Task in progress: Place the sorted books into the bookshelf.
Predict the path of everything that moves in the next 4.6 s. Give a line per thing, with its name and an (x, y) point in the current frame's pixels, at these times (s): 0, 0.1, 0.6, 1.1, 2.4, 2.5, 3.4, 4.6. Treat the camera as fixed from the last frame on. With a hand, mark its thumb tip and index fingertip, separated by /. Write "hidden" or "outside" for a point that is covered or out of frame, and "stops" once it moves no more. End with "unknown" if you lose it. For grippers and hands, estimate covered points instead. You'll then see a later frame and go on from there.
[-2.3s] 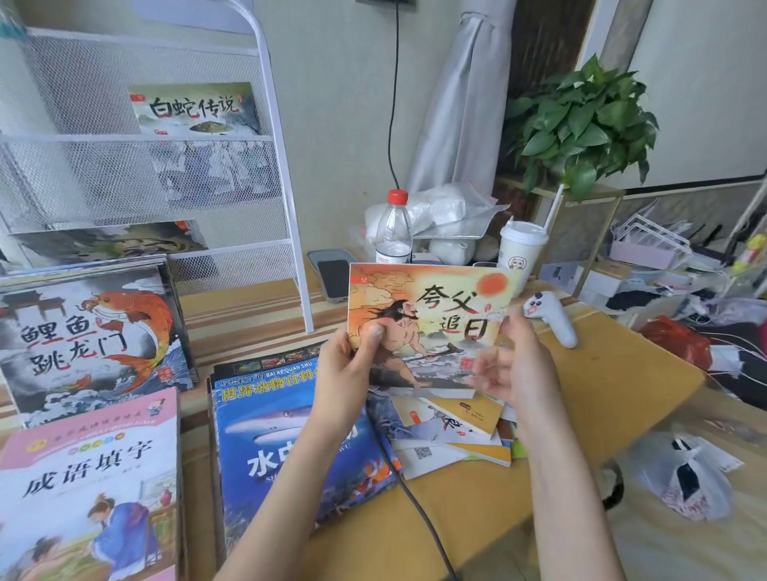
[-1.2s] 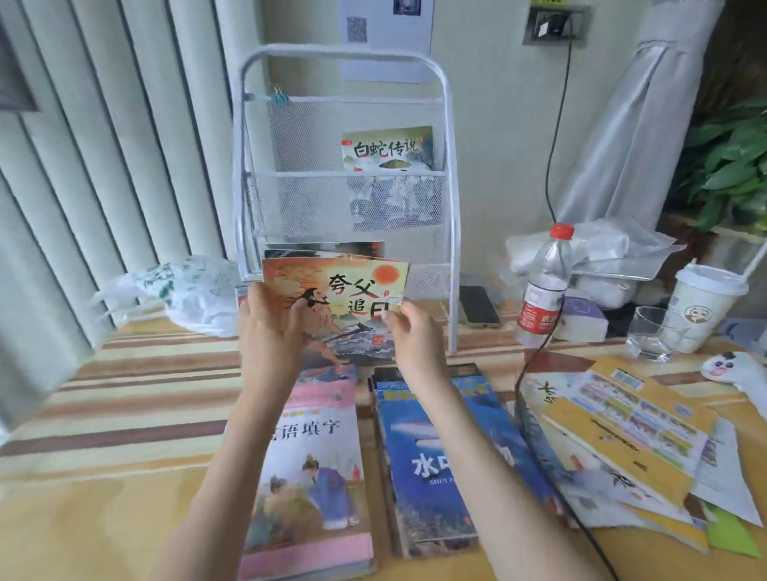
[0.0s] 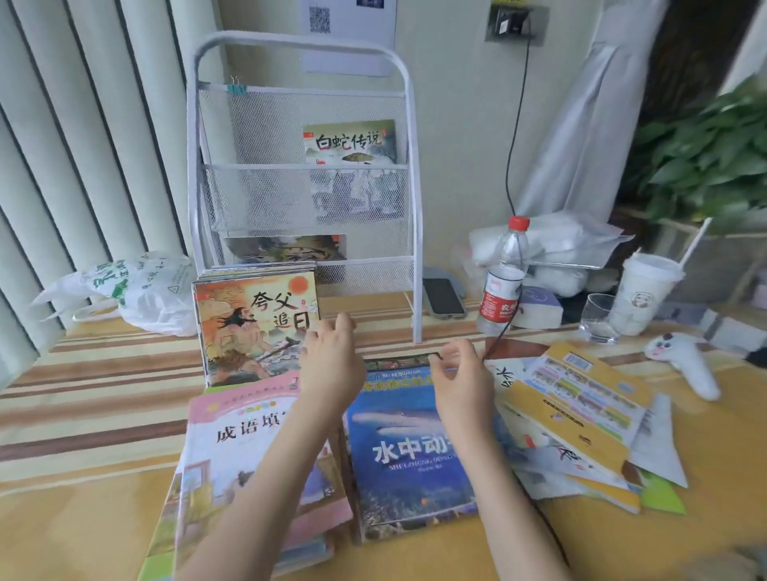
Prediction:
yellow book with two children (成语接龙): (578, 404) (578, 404) (614, 395) (589, 352) (242, 471) (244, 472) (256, 458) (256, 458)
blue-grey picture book with immortals (八仙过海): (657, 441) (657, 441) (657, 441) (657, 441) (657, 441) (657, 441) (657, 441) (587, 368)
left hand: (344, 351)/(347, 324) (388, 353)/(389, 330) (518, 400)/(523, 373) (543, 375)/(542, 343) (209, 425)/(183, 403) (211, 424)/(184, 407) (462, 391)/(466, 371) (515, 324)/(528, 313)
right hand: (435, 352)/(442, 354) (477, 359)/(482, 359) (540, 415)/(548, 391) (573, 342)/(566, 347) (292, 415)/(322, 380) (271, 419)/(304, 386) (500, 384)/(500, 369) (632, 365)/(649, 352)

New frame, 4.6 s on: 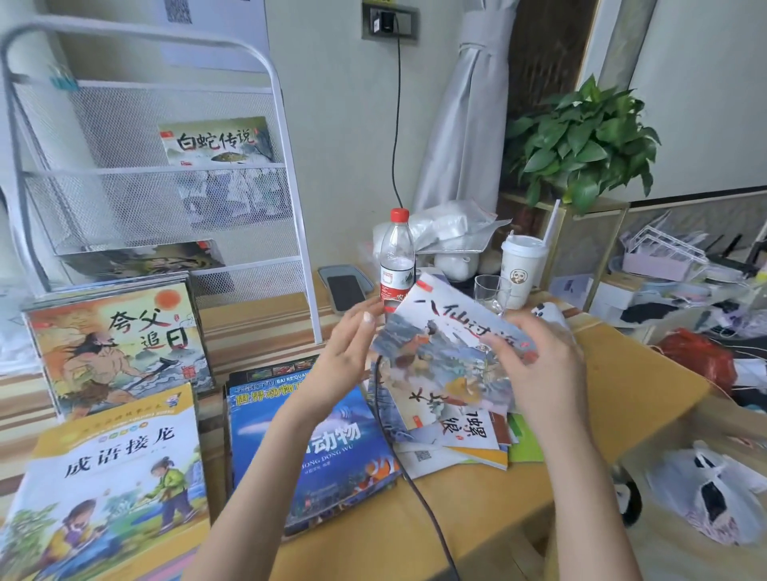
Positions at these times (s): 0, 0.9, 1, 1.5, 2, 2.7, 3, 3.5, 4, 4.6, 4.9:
blue-grey picture book with immortals (八仙过海): (453, 345) (432, 354) (411, 333) (117, 331) (133, 346) (121, 350) stops
beige picture book with two men (大禹治水): (425, 405) (425, 405) (425, 405) (425, 405) (425, 405) (425, 405) (425, 405) (440, 369) (460, 380) (532, 371) (514, 357)
picture book with pink-robed maiden (田螺姑娘): (467, 428) (467, 428) (467, 428) (467, 428) (467, 428) (467, 428) (467, 428) (467, 428) (453, 400) (435, 367) (432, 339)
left hand: (379, 313)/(395, 300) (386, 347)/(390, 350) (360, 329)/(364, 335) (72, 343)/(46, 339) (46, 358)/(55, 349) (83, 347)/(68, 309) (267, 378)/(276, 358) (451, 452)/(421, 377) (437, 406)/(443, 378) (397, 366)/(400, 369) (415, 349)/(422, 339)
right hand: (483, 337)/(496, 323) (471, 349)/(468, 350) (454, 328)/(453, 336) (189, 310)/(194, 305) (195, 331)/(198, 327) (252, 333)/(254, 317) (351, 358)/(351, 343) (467, 382)/(498, 366) (520, 381)/(529, 366) (549, 390)/(552, 383) (529, 381)/(531, 368)

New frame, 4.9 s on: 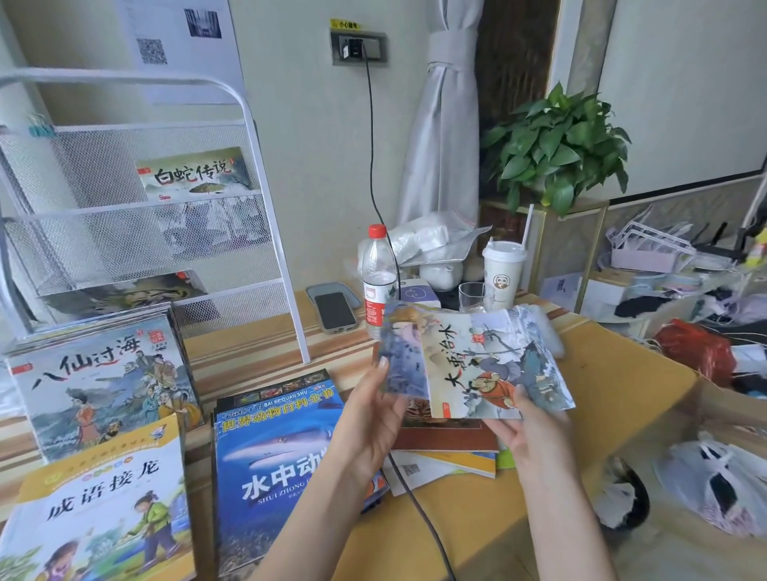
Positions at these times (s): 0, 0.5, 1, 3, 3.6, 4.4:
beige picture book with two men (大禹治水): (494, 363) (493, 344) (444, 357) (358, 357) (299, 356) (279, 391)
picture book with pink-robed maiden (田螺姑娘): (410, 351) (366, 347) (326, 354) (265, 380) hidden hidden
left hand: (394, 363)/(402, 352) (334, 348)/(316, 329) (323, 397)/(321, 380) (263, 409)/(296, 396) (232, 395)/(240, 375) (243, 394)/(227, 403)
right hand: (511, 385)/(513, 373) (524, 369)/(523, 359) (464, 377)/(468, 373) (407, 318)/(417, 341) (352, 336)/(356, 328) (330, 356)/(343, 338)

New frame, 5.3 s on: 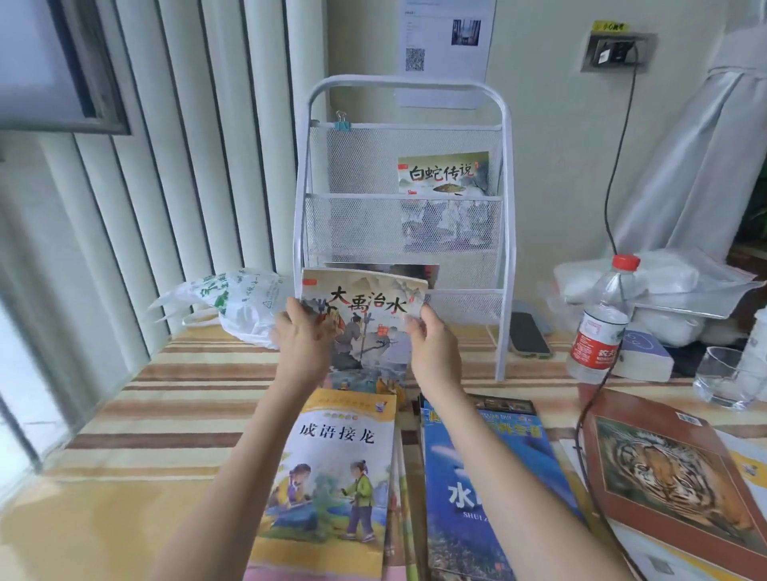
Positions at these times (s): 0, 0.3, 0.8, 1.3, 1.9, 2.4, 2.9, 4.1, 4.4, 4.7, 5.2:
beige picture book with two men (大禹治水): (362, 323) (352, 331) (345, 345) stops
brown book with lion and tiger covers (肉食动物): (671, 477) (671, 477) (671, 477) (671, 477) (671, 477) (671, 477) (674, 462) (495, 495) (523, 510) stops
yellow book with musician and ox (成语故事): outside outside outside outside outside outside outside outside (694, 500) (696, 493) (660, 475)
left hand: (324, 321)/(306, 314) (320, 339)/(300, 329) (310, 361)/(290, 328) (308, 413)/(312, 399) (326, 356)/(307, 321) (620, 502)/(634, 470) (612, 510)/(631, 446) (419, 418)/(400, 374) (446, 424)/(442, 365) (560, 443)/(589, 417) (615, 427)/(643, 465)
right hand: (410, 314)/(414, 331) (396, 328)/(405, 344) (388, 343)/(411, 335) (367, 408)/(395, 379) (436, 364)/(460, 346) (614, 508)/(620, 458) (683, 497)/(663, 496) (568, 467)/(557, 440) (619, 494)/(648, 457) (623, 520)/(643, 468) (671, 500)/(655, 485)

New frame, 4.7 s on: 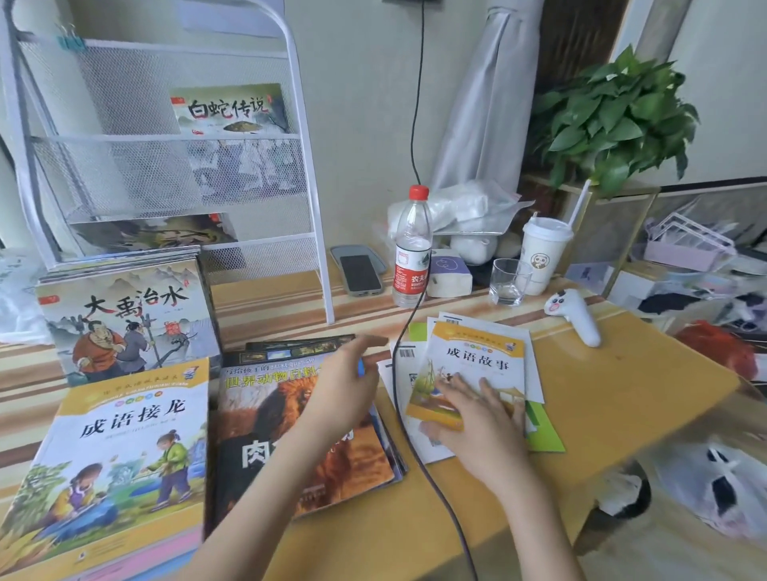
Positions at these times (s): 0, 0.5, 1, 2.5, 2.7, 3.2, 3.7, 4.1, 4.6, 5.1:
yellow book with musician and ox (成语故事): (470, 377) (442, 369) (140, 430) (116, 465) stops
thin picture books with grey wave cover (精卫填海): (461, 383) (461, 383) (461, 383) (450, 378) (459, 379) (467, 380) (467, 376) (460, 360) (486, 325) (487, 355)
left hand: (362, 367)/(386, 337) (398, 340)/(424, 367) (143, 428)/(142, 382) (425, 400)/(408, 361) (401, 396)/(388, 358) (394, 375)/(390, 347) (432, 367)/(420, 352) (399, 359)/(429, 370) (408, 281)/(432, 294) (440, 290)/(447, 306)
right hand: (416, 416)/(436, 369) (423, 389)/(419, 381) (247, 490)/(148, 454) (429, 407)/(453, 371) (433, 402)/(456, 377) (477, 378)/(505, 361) (477, 384)/(488, 360) (495, 360)/(490, 349) (519, 294)/(538, 294) (541, 283)/(528, 301)

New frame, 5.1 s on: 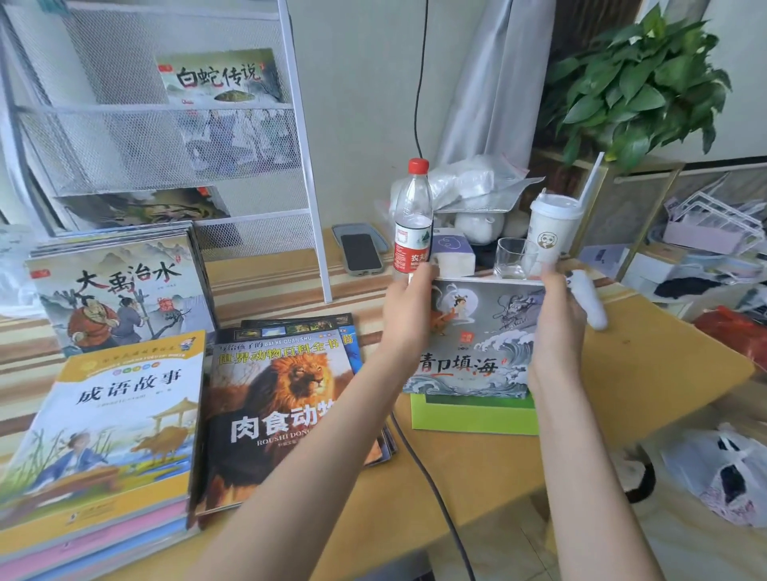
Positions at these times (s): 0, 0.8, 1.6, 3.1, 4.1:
thin picture books with grey wave cover (精卫填海): (477, 335) (304, 232) (126, 294) stops
green insect book with ladybug: (473, 407) (473, 407) (473, 407) (462, 363) (397, 294)
left hand: (434, 267)/(441, 285) (274, 215)/(221, 205) (95, 286)/(53, 273) (209, 312)/(168, 270) (264, 305)/(273, 285)
right hand: (542, 262)/(527, 280) (359, 191)/(372, 202) (199, 267)/(202, 275) (472, 372)/(531, 374) (466, 285)/(470, 265)

